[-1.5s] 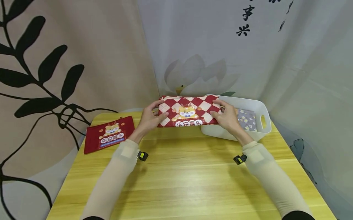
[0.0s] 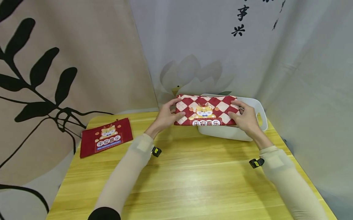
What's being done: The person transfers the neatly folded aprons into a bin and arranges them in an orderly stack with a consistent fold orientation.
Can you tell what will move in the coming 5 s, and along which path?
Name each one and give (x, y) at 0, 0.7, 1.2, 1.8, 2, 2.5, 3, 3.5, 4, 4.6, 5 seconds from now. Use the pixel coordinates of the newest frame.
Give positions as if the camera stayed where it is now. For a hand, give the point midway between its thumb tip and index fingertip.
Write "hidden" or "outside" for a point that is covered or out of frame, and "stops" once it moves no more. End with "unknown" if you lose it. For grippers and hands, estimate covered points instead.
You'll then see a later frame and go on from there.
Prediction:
red and white checkered folded apron: (205, 111) (215, 112) (223, 111) (229, 111) (231, 112) (230, 113) (230, 113) (227, 118) stops
left hand: (180, 106) (189, 105) (196, 104) (203, 103) (205, 104) (206, 104) (206, 104) (206, 103) (201, 103) (193, 103) (187, 104)
right hand: (226, 107) (236, 108) (244, 107) (252, 109) (254, 110) (252, 110) (252, 110) (252, 111) (248, 110) (235, 108) (227, 107)

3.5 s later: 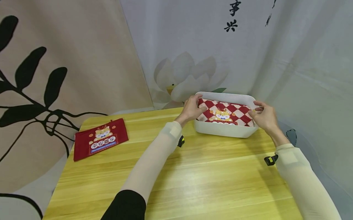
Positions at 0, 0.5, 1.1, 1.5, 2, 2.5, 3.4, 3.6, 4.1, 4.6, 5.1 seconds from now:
left hand: (201, 101) (196, 100) (189, 101) (182, 102) (175, 104) (164, 107) (147, 113) (144, 114) (134, 117) (125, 121) (113, 124)
right hand: (248, 107) (244, 106) (230, 104) (223, 104) (214, 103) (204, 103) (182, 105) (179, 106) (168, 109) (158, 112) (148, 116)

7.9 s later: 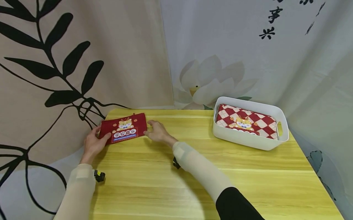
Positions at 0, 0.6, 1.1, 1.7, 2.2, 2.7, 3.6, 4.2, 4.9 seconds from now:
solid red folded apron with cartoon print: (124, 128) (124, 128) (126, 128) (130, 133) (132, 134) (135, 135) (146, 130) (154, 127) (161, 122)
left hand: (101, 129) (102, 130) (103, 132) (106, 134) (108, 133) (114, 134) (123, 128) (130, 124) (136, 118)
right hand: (143, 126) (141, 127) (141, 127) (145, 127) (147, 129) (150, 128) (162, 123) (169, 120) (177, 116)

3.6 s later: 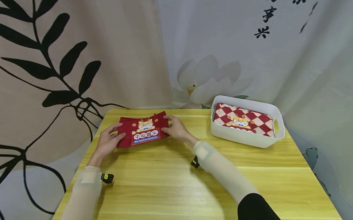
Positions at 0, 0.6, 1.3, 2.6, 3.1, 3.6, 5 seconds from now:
solid red folded apron with cartoon print: (144, 130) (151, 126) (159, 121) (178, 115) (186, 114) (193, 113) (217, 112)
left hand: (121, 128) (128, 124) (134, 118) (153, 111) (161, 109) (168, 108) (192, 105)
right hand: (159, 123) (167, 119) (175, 115) (195, 112) (203, 111) (210, 111) (235, 111)

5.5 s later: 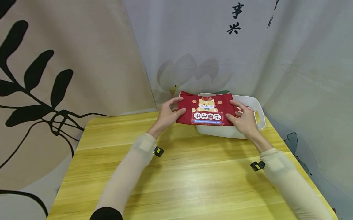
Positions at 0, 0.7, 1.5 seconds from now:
solid red folded apron with cartoon print: (206, 109) (218, 109) (227, 110)
left hand: (182, 104) (193, 103) (202, 103)
right hand: (224, 107) (236, 108) (244, 108)

